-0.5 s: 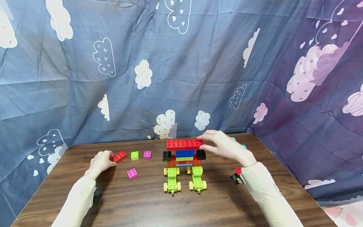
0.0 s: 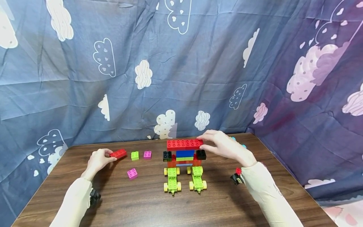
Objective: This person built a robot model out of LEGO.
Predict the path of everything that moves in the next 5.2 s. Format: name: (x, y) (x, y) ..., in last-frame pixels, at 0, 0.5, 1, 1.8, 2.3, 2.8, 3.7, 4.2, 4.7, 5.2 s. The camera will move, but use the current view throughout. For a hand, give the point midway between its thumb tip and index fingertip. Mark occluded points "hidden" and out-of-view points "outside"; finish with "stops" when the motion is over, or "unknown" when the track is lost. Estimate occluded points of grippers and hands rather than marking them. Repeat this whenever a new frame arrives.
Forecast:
red 2x4 brick: (119, 154) (123, 144) (137, 136) (162, 131) (177, 135) (183, 138) stops
left hand: (120, 157) (125, 147) (137, 138) (162, 132) (177, 134) (184, 138) stops
right hand: (204, 144) (204, 144) (204, 144) (204, 144) (204, 144) (204, 144) (205, 144) (200, 139) (196, 140) (196, 140)

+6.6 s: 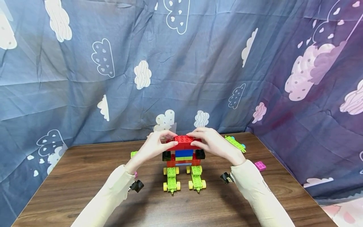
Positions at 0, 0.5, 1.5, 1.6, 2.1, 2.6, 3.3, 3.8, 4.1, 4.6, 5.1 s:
left hand: (183, 140) (183, 140) (183, 140) (183, 140) (183, 141) (170, 138) (155, 149) (153, 156) (155, 158) (156, 157) (156, 150)

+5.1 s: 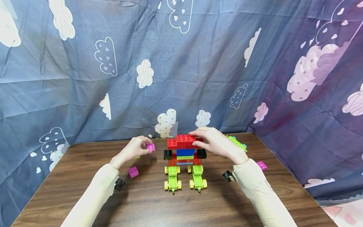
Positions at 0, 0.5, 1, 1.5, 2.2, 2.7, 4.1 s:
pink 2x2 brick: (151, 148) (153, 143) (158, 139) (163, 140) (166, 139) stops
left hand: (157, 148) (159, 142) (164, 140) (169, 140) (173, 141) stops

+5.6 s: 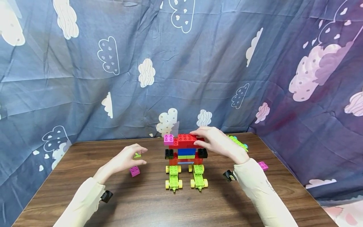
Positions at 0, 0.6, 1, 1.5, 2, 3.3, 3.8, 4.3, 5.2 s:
pink 2x2 brick: (135, 171) (135, 170) (135, 169) (137, 167) (142, 156) (156, 133) (162, 134) stops
left hand: (152, 157) (141, 170) (141, 170) (143, 168) (148, 157) (162, 134) (169, 134) stops
right hand: (198, 139) (198, 140) (197, 140) (197, 140) (188, 138) (177, 140) stops

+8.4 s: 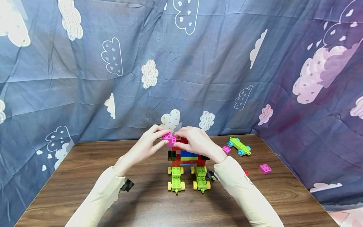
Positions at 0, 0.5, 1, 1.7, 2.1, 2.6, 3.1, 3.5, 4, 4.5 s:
pink 2x2 brick: (226, 150) (226, 150) (226, 150) (226, 150) (226, 150) (226, 150) (226, 153) (226, 156) (226, 159) (225, 148)
right hand: (180, 142) (180, 142) (183, 139) (211, 131) (227, 140) (232, 151) (233, 156) (230, 157) (231, 159) (230, 149)

